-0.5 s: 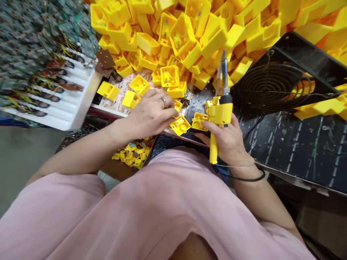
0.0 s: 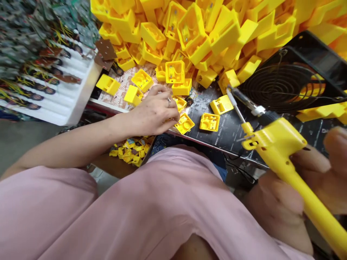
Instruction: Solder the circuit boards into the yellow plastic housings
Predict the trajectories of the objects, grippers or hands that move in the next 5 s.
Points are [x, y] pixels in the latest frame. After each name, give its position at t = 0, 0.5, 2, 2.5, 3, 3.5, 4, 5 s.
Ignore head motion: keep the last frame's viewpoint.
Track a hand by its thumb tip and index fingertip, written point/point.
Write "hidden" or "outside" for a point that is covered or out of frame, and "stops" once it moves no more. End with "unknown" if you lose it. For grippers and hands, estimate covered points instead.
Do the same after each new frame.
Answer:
yellow soldering iron: [225, 137] [225, 178] hidden hidden hidden [247, 119] [253, 120] [268, 178]
yellow plastic housing: [209, 122] [209, 122] [209, 122] [209, 122] [209, 122] [217, 125] [218, 127] [209, 127]
left hand: [178, 118]/[174, 122] [177, 118]/[173, 120] [177, 118]/[171, 120] [177, 117]/[171, 120] [179, 114]/[177, 115] [199, 91]/[197, 98] [206, 94]/[203, 98] [204, 115]/[201, 116]

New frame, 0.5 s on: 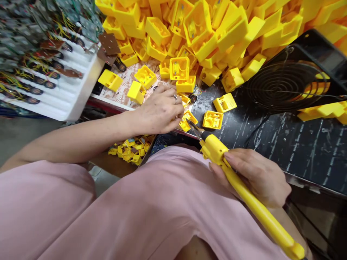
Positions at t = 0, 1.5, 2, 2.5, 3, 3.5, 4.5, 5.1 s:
yellow soldering iron: [230, 173] hidden hidden hidden [250, 116] [256, 118] [272, 174] [261, 175]
yellow plastic housing: [213, 121] [213, 121] [213, 121] [213, 121] [220, 123] [221, 124] [212, 125] [213, 125]
left hand: [180, 116]/[176, 118] [180, 115]/[173, 117] [180, 114]/[173, 117] [182, 111]/[180, 113] [203, 88]/[200, 96] [211, 90]/[207, 95] [207, 112]/[204, 114] [208, 112]/[203, 114]

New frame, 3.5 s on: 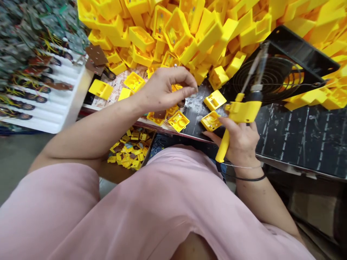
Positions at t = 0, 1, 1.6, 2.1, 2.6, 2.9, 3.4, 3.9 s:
yellow soldering iron: [242, 112] [262, 164] [252, 166] [256, 166] [258, 160] [265, 157] stops
yellow plastic housing: [211, 121] [202, 123] [202, 123] [201, 123] stops
left hand: [196, 90]/[194, 95] [197, 111]/[195, 113] [199, 111]/[194, 113] [197, 111]/[191, 114] [197, 111]/[194, 115] [198, 110]/[205, 102] [195, 96]/[192, 95] [194, 114]/[190, 121]
right hand: [206, 131]/[212, 119] [242, 158]/[259, 145] [234, 155]/[238, 159] [236, 154]/[238, 158] [235, 151]/[248, 140] [243, 150]/[271, 133] [243, 147]/[266, 135] [247, 154]/[270, 139]

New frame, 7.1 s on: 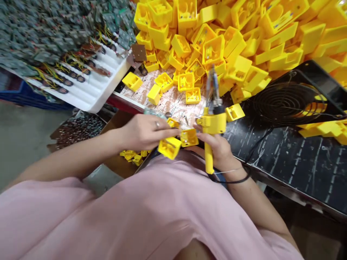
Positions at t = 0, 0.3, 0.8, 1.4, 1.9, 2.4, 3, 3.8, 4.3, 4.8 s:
yellow soldering iron: [213, 123] [240, 99] [228, 97] [250, 122] [251, 122] [237, 119] [239, 121] [242, 120] [252, 122] [220, 89]
yellow plastic housing: [170, 147] [114, 132] hidden hidden hidden hidden hidden hidden hidden hidden
yellow plastic housing: [234, 112] [219, 108] [213, 114] [220, 132] [220, 133] [221, 136] [214, 129] [216, 127] [215, 127] hidden
yellow plastic housing: [193, 95] [193, 95] [194, 95] [196, 99] [211, 124] [213, 127] [199, 122] [199, 122] [199, 122] [200, 119]
yellow plastic housing: hidden hidden hidden hidden hidden [190, 110] [167, 101] [191, 110] stops
green circuit board with wires: hidden hidden hidden hidden hidden hidden hidden hidden [136, 40] [168, 89]
left hand: [162, 133]/[180, 132] [124, 134]/[134, 126] [194, 102]/[191, 95] [198, 107]/[196, 91] [201, 124]/[220, 115] [195, 118]/[195, 103] [166, 108]/[168, 95] [202, 116]/[190, 98] [144, 28]/[134, 41] [167, 87]/[164, 94]
right hand: [191, 147]/[193, 132] [212, 122]/[212, 109] [210, 120]/[207, 114] [219, 136]/[226, 128] [219, 137]/[227, 130] [208, 135]/[214, 126] [212, 136]/[217, 125] [213, 134]/[222, 121] [219, 131]/[229, 123] [191, 115]/[193, 105]

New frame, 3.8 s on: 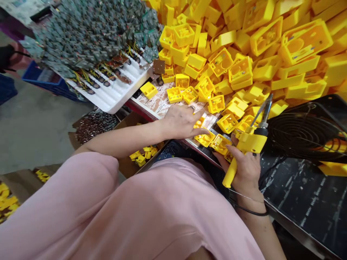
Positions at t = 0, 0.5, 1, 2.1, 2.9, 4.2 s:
yellow soldering iron: [249, 143] [260, 148] [229, 109] [288, 165] [221, 163] [238, 168]
yellow plastic housing: [198, 124] [195, 124] [196, 124] [192, 128] stops
green circuit board with wires: hidden [157, 56] [177, 102] [176, 120] hidden hidden
left hand: [208, 131]/[199, 111] [166, 48]/[156, 57] [178, 101]/[174, 106] [187, 120]/[186, 122] [188, 118]/[184, 121] [189, 117]/[184, 122]
right hand: [218, 152]/[228, 141] [224, 150]/[234, 145] [197, 130]/[200, 121] [346, 198]/[297, 155] [209, 153]/[217, 159] [223, 157]/[234, 151]

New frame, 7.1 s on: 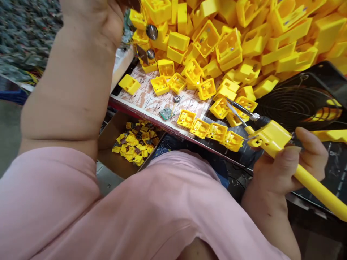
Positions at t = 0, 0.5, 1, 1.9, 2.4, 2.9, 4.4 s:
yellow soldering iron: [279, 148] [299, 147] [260, 167] [256, 173] [261, 164] [267, 165] [243, 166]
green circuit board with wires: [166, 113] [166, 113] hidden hidden [171, 116] [185, 119] hidden
bunch of wired circuit boards: hidden [155, 60] [147, 82] stops
right hand: [283, 146]/[303, 132] outside/[312, 137] [242, 166]/[265, 156] [242, 168]/[245, 172] [242, 157]/[263, 150] [250, 156]/[276, 150] [225, 155]/[237, 163]

